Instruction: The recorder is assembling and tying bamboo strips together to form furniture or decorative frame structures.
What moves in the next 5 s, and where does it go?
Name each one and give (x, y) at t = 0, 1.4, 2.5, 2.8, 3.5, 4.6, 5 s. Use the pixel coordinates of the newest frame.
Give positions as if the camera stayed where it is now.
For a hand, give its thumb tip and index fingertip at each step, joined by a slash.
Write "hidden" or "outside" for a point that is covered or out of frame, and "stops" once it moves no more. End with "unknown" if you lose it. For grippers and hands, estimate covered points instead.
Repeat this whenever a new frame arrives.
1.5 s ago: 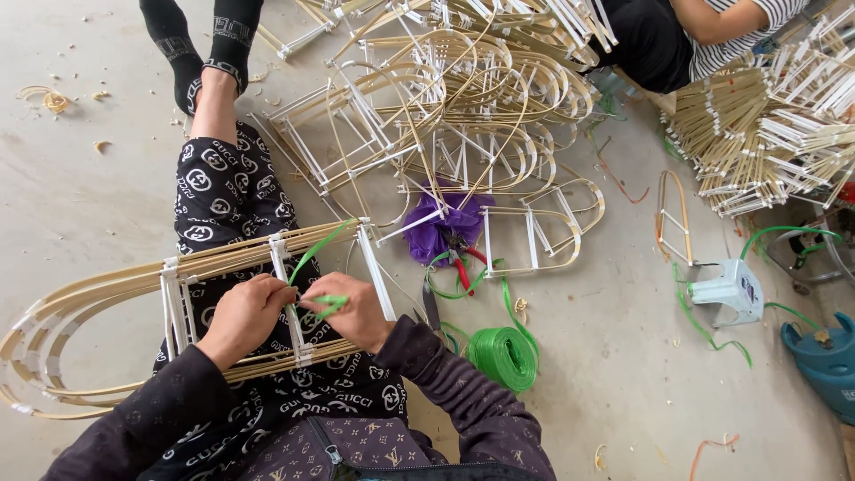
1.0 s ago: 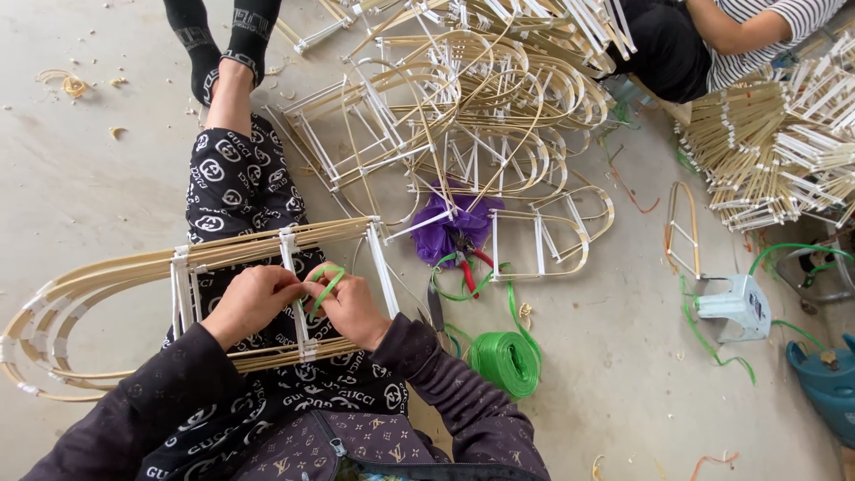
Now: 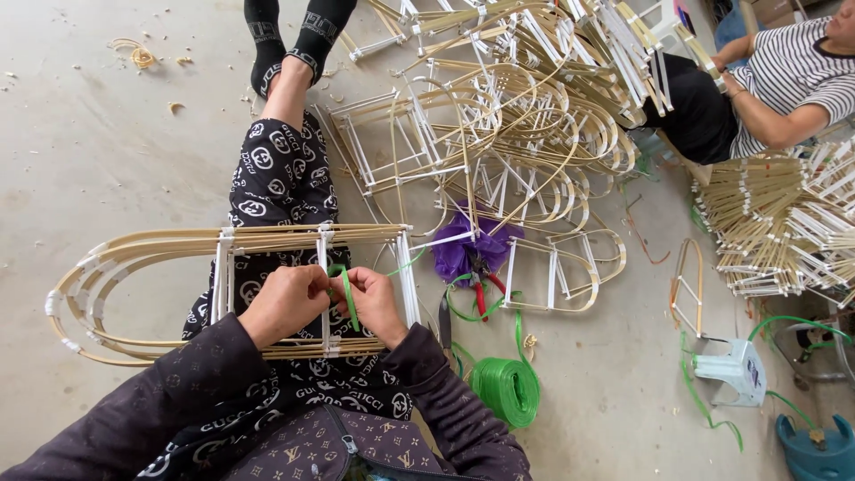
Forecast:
bundle of arched bamboo frames: (240, 294) (246, 306) (261, 308) (260, 293) (277, 289) (286, 264) (172, 277)
short green plastic tie ribbon: (342, 283) (342, 298) (341, 298) (335, 282) (332, 295) (280, 237) (114, 302)
left hand: (321, 295)/(322, 290) (321, 315)/(313, 315) (319, 302)/(311, 307) (334, 263)/(331, 267) (332, 268)/(338, 277) (280, 271)/(281, 244) (162, 314)/(172, 288)
right hand: (337, 281)/(334, 285) (347, 297)/(344, 290) (345, 274)/(347, 273) (338, 276)/(332, 289) (333, 298)/(331, 298) unknown

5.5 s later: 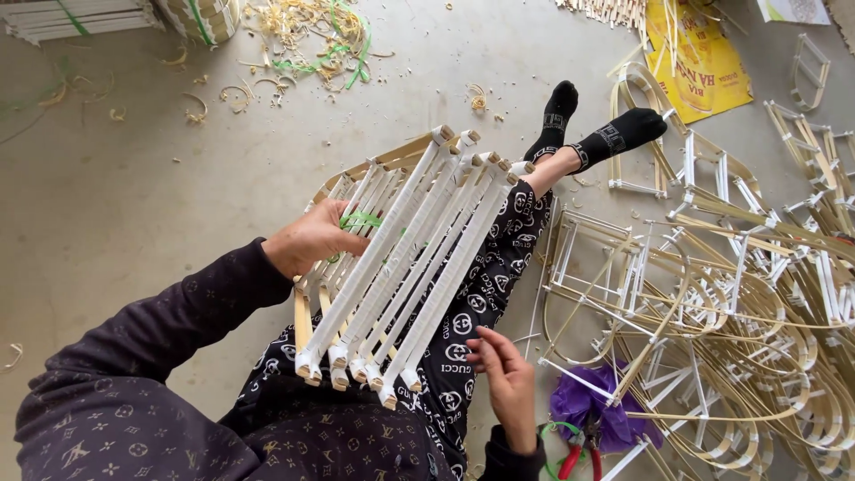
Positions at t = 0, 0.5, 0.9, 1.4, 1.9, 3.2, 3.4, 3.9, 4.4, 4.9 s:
bundle of arched bamboo frames: (401, 261) (396, 250) (358, 216) (310, 173) (363, 139) (306, 197) (326, 196) stops
short green plastic tie ribbon: (361, 220) (368, 214) (361, 211) (294, 223) hidden (297, 260) (299, 258) (297, 264) (305, 261) (305, 262)
left hand: (373, 251)/(383, 236) (373, 236)/(381, 219) (355, 213)/(360, 195) (299, 200)/(329, 196) (332, 189)/(346, 172) (268, 207)/(206, 124) (267, 188)/(254, 129) (258, 210)/(258, 134) (266, 203)/(262, 128) (293, 238)/(265, 165)
right hand: (489, 346)/(483, 328) (418, 353)/(419, 334) (415, 344)/(413, 333) (426, 297)/(424, 274) (347, 231)/(383, 193) (349, 261)/(382, 202) (352, 266)/(379, 206) (365, 227)/(417, 173) (387, 233)/(421, 164) (366, 231)/(402, 183)

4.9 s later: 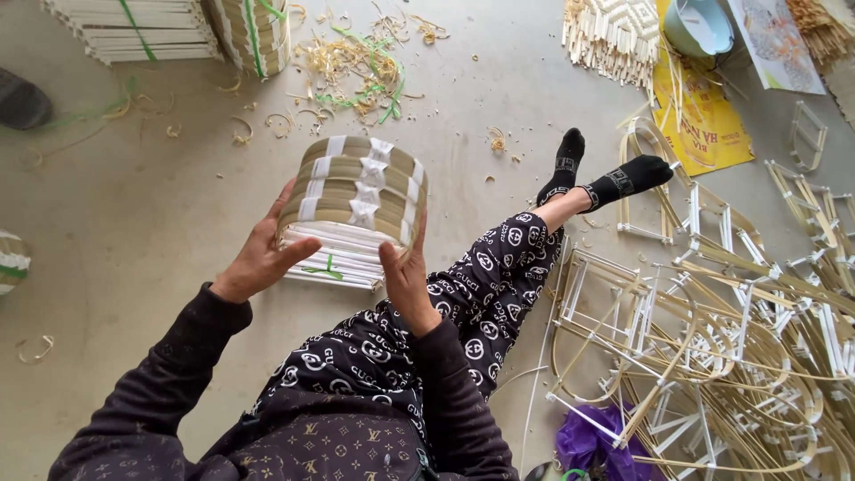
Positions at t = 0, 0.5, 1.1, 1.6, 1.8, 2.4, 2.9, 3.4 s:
bundle of arched bamboo frames: (355, 211) (352, 208) (365, 214) (401, 199) (420, 181) outside (456, 99) (432, 152)
short green plastic tie ribbon: (325, 270) (328, 269) (333, 259) (344, 248) (360, 247) outside (366, 155) (377, 144)
left hand: (317, 246)/(299, 179) (309, 269)/(289, 184) (309, 250)/(293, 204) (307, 252)/(295, 197) (308, 243)/(298, 185) (306, 20)/(297, 6) (299, 109)/(293, 25) (373, 154)/(401, 115)
right hand: (384, 246)/(420, 206) (362, 272)/(378, 238) (364, 274)/(369, 264) (382, 274)/(384, 269) (395, 275)/(396, 261) (435, 283)/(436, 261) (493, 217)/(500, 167) (458, 221)/(469, 192)

